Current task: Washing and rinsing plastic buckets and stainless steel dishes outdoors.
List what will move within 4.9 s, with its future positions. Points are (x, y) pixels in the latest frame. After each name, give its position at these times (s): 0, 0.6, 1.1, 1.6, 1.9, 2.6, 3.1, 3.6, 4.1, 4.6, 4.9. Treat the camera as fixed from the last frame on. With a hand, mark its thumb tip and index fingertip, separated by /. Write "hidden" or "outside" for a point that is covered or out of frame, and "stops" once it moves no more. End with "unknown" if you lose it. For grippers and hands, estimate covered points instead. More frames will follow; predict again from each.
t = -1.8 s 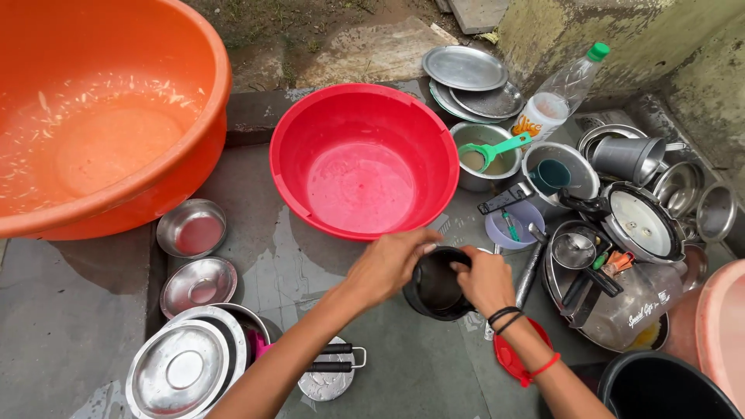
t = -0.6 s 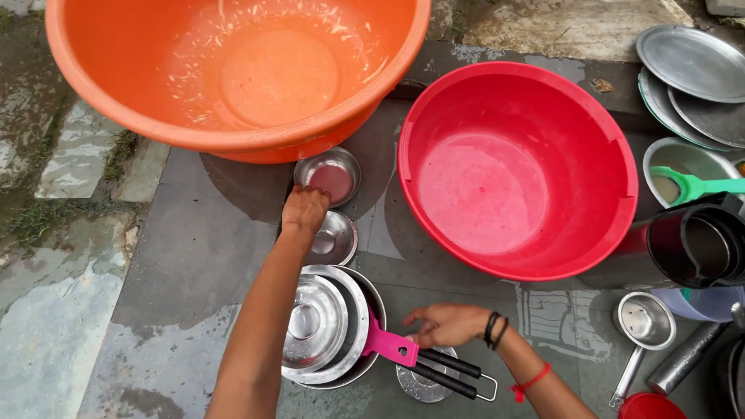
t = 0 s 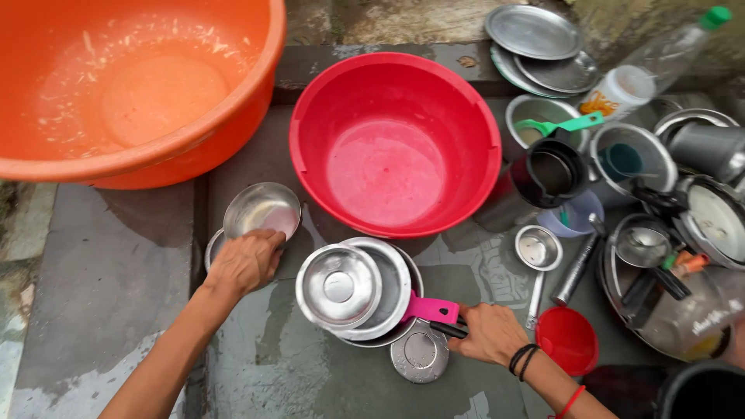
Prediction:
small steel bowl: (262, 214) (498, 245) (525, 251) (525, 251) (525, 251) hidden hidden hidden hidden hidden hidden
stack of steel pans, lids and pink-handled strainer: (363, 291) (535, 280) (520, 288) (532, 279) stops
domed steel lid: (215, 250) (215, 250) (215, 250) (253, 234) (252, 242) (525, 255) (540, 256) stops
small flat steel lid: (419, 353) (419, 353) (419, 353) (419, 353) (419, 353) (419, 353) (499, 376) (566, 221) (595, 253) stops
black plastic bucket: (687, 393) (687, 393) (687, 393) (687, 393) (687, 393) (687, 393) (687, 393) (687, 393) outside outside outside
left hand: (277, 253)/(279, 244) (483, 291)/(491, 286) (493, 254)/(485, 238) (280, 258)/(267, 242) (264, 272)/(265, 263) (493, 282)/(497, 276) (499, 277)/(503, 256) (521, 269)/(525, 245) (506, 277)/(521, 251) (533, 278)/(545, 258) (473, 241)/(489, 222)
right hand: (453, 343)/(463, 322) (558, 372)/(574, 369) (555, 341)/(591, 321) (431, 220)/(451, 216) (433, 219)/(457, 220) (460, 363)/(487, 323) (501, 414)/(504, 324) (578, 222)/(613, 208) outside outside outside

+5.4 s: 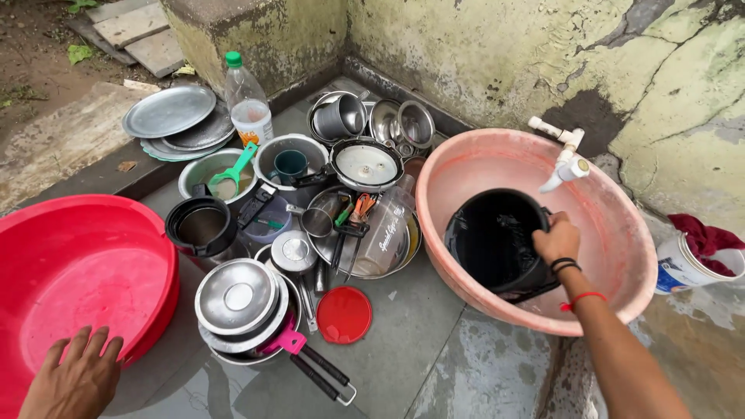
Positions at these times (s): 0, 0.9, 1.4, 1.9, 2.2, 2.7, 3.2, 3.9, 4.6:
black plastic bucket: (501, 244) (316, 245) outside outside outside outside outside outside outside
left hand: (115, 368)/(112, 343) outside outside outside outside outside outside outside outside
right hand: (537, 232)/(547, 223) (359, 195)/(351, 178) outside outside outside outside outside outside (15, 232)/outside

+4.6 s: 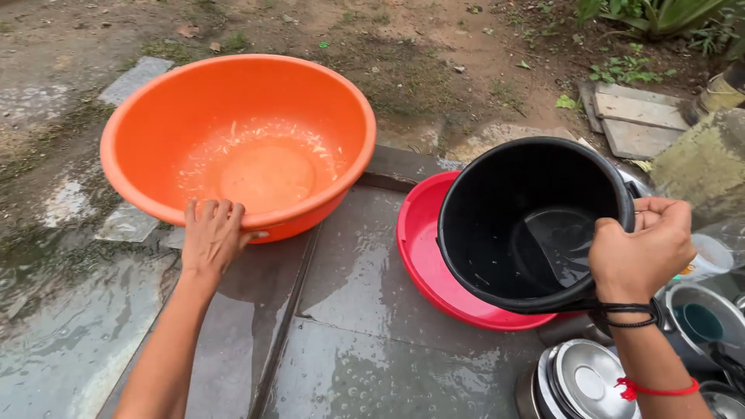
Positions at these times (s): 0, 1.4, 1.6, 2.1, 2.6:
red plastic basin: (448, 268) (425, 253) (431, 244) (475, 227) (511, 173)
black plastic bucket: (536, 225) (609, 201) (597, 195) (637, 187) (707, 214)
left hand: (255, 232)/(247, 204) (341, 272)/(326, 272) (350, 275)/(333, 268) (387, 238)/(368, 226) (473, 200)/(486, 187)
right hand: (616, 224)/(644, 211) (630, 196)/(638, 186) (596, 200)/(603, 196) (656, 188)/(670, 183) (673, 217)/(675, 212)

